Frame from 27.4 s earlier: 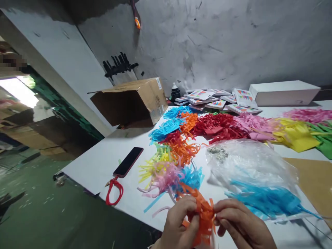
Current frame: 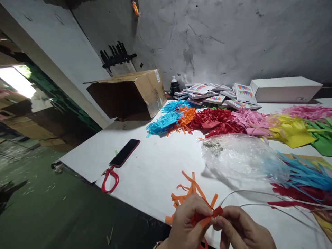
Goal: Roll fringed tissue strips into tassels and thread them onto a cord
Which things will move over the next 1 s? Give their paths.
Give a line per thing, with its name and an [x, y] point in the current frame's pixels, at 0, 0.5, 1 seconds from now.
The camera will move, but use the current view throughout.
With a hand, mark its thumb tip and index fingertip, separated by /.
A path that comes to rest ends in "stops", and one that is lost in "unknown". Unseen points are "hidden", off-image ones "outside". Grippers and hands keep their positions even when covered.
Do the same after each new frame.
orange tissue tassel: [193, 204] [208, 212] [210, 183]
thin white cord: [254, 194] [265, 191] [258, 186]
left hand: [213, 220]/[211, 221] [206, 193]/[206, 200] [192, 158]/[187, 162]

